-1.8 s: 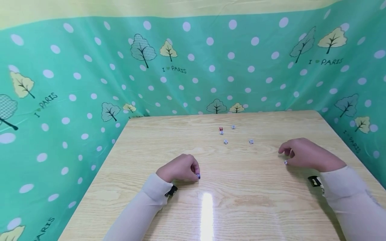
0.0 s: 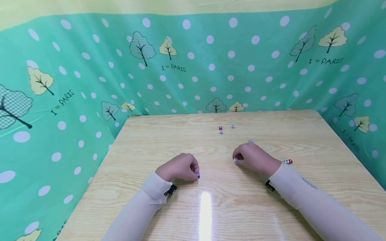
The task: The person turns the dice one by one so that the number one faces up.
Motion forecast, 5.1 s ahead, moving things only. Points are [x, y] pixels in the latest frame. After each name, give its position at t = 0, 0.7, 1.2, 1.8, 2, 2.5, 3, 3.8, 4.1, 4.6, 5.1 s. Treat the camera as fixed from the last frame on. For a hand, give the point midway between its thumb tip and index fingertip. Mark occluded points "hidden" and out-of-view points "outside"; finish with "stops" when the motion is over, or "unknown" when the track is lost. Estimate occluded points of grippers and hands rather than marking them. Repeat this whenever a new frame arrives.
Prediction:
white die: [235, 159] [248, 180] [248, 181] [245, 183] stops
right hand: [233, 163] [247, 185] [246, 184] [244, 186] [244, 186] [245, 188] [242, 190] [241, 188] [241, 188] [241, 188] [241, 181]

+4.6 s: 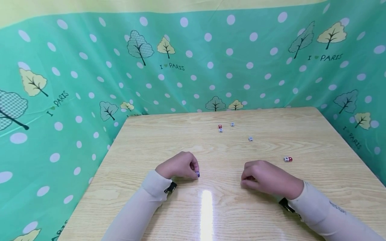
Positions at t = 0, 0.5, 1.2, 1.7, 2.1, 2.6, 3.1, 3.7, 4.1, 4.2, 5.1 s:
right hand: [241, 186] [241, 180] [245, 184] [242, 182] [244, 179] [244, 179] [246, 180] [247, 181] [247, 179] [247, 180] [243, 183]

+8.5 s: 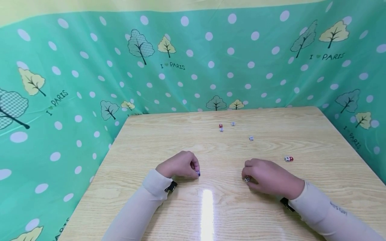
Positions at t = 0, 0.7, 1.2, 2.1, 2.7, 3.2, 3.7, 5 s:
white die: [247, 179] [245, 179] [246, 180] [272, 163] [282, 159] [284, 159] [284, 159] hidden
right hand: [245, 184] [245, 182] [245, 183] [271, 166] [281, 162] [283, 162] [283, 162] [248, 143]

